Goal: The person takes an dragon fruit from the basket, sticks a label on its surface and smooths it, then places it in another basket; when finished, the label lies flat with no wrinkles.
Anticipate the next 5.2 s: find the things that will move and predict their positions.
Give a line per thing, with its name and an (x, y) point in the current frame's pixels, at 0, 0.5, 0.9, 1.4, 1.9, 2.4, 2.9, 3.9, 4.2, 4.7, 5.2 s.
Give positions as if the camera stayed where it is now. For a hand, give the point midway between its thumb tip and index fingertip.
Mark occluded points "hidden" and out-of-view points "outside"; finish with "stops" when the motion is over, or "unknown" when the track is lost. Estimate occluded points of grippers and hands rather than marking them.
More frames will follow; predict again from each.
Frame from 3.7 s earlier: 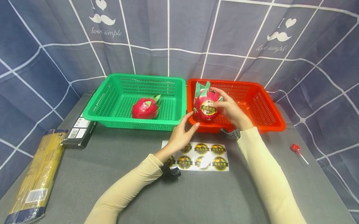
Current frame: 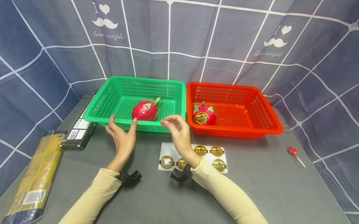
pink dragon fruit: (145, 110) (145, 110) (145, 110) (145, 110) (144, 110) (144, 110) (144, 110) (144, 110) (145, 110) (141, 108) (148, 102)
right hand: (163, 121) (146, 100) (144, 92) (144, 102) (146, 103) (145, 103) (140, 103) (141, 104) (141, 103) (139, 100) (150, 94)

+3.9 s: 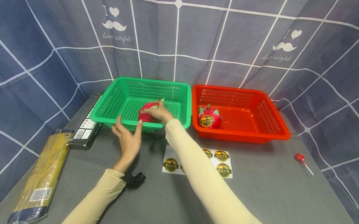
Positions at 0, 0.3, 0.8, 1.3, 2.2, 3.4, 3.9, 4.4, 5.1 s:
pink dragon fruit: (150, 112) (151, 112) (147, 109) (154, 104) (178, 115) (193, 194) (194, 199) stops
right hand: (147, 105) (147, 105) (145, 101) (156, 95) (181, 108) (194, 193) (195, 198) (196, 199) (198, 194)

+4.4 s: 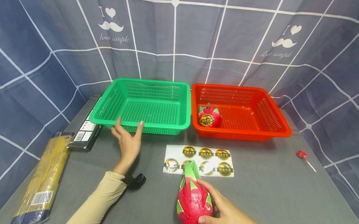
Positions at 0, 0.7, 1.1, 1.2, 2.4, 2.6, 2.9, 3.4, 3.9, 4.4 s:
pink dragon fruit: (194, 201) (194, 199) (194, 199) (193, 199) (186, 201) stops
right hand: (197, 200) (199, 194) (198, 193) (198, 194) (206, 183) (206, 176) (206, 159) (196, 145) stops

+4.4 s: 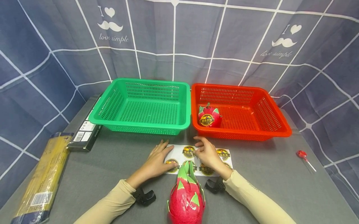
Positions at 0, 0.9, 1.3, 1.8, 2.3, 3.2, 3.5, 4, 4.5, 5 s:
pink dragon fruit: (187, 201) (187, 201) (187, 201) (187, 201) (187, 201) (186, 201) (186, 200) (187, 200) (187, 197) (184, 170)
round gold and black sticker: (189, 152) (190, 151) (190, 151) (190, 153) (191, 155) (198, 176) (198, 186) (200, 191) (202, 193) (203, 183)
right hand: (193, 146) (190, 152) (190, 152) (191, 150) (193, 152) (201, 174) (201, 183) (203, 188) (205, 185) (204, 177)

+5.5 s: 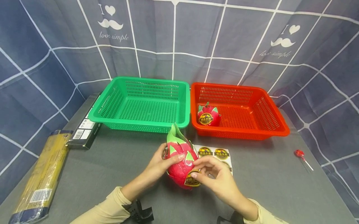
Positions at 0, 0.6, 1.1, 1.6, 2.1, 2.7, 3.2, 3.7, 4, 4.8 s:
right hand: (193, 172) (184, 177) (181, 177) (189, 167) (192, 164) (192, 163) (194, 161) (197, 159) (198, 158) (189, 165)

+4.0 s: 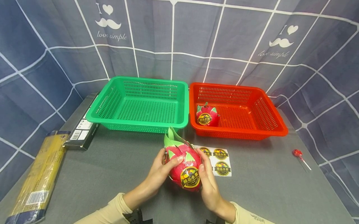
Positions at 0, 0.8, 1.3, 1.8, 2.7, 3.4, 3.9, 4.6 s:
pink dragon fruit: (184, 163) (184, 163) (185, 165) (183, 166) (184, 168) (187, 169) (199, 173) (240, 140)
round gold and black sticker: (190, 177) (191, 176) (193, 180) (186, 179) (186, 183) (191, 184) (205, 187) (248, 152)
left hand: (177, 155) (177, 156) (178, 157) (177, 156) (180, 156) (183, 159) (186, 162) (185, 143)
right hand: (197, 159) (188, 166) (187, 168) (187, 165) (182, 169) (185, 170) (199, 172) (248, 136)

